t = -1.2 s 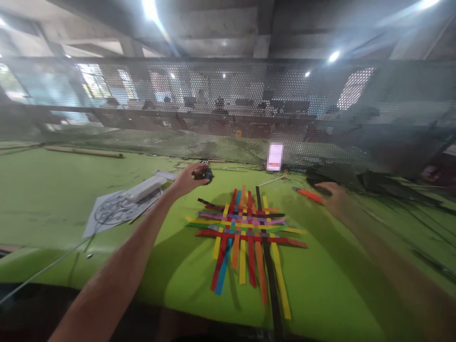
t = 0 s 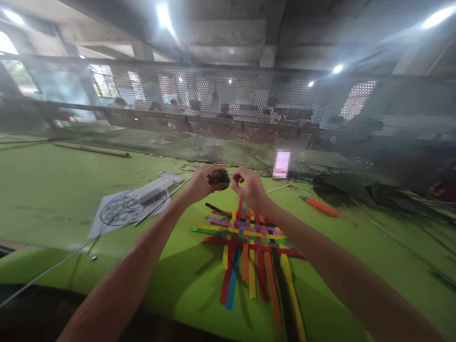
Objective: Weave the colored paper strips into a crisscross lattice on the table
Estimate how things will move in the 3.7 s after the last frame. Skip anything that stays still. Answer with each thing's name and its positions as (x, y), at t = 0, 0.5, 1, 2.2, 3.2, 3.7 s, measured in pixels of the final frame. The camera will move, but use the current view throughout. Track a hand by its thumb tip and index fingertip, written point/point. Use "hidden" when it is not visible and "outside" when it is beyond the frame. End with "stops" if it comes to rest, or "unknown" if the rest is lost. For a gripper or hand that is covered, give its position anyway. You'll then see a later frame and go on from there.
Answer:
small dark tape dispenser: (219, 177) (201, 181) (196, 182) stops
left hand: (228, 183)/(224, 171) (203, 186)/(205, 177) (200, 186)/(199, 177) (193, 179)/(189, 172) (192, 178)/(186, 169) (193, 178)/(184, 166)
right hand: (232, 181)/(233, 183) (300, 187)/(309, 188) (327, 196)/(325, 196) (311, 205)/(312, 206) (314, 208)/(313, 209) (324, 206)/(321, 205)

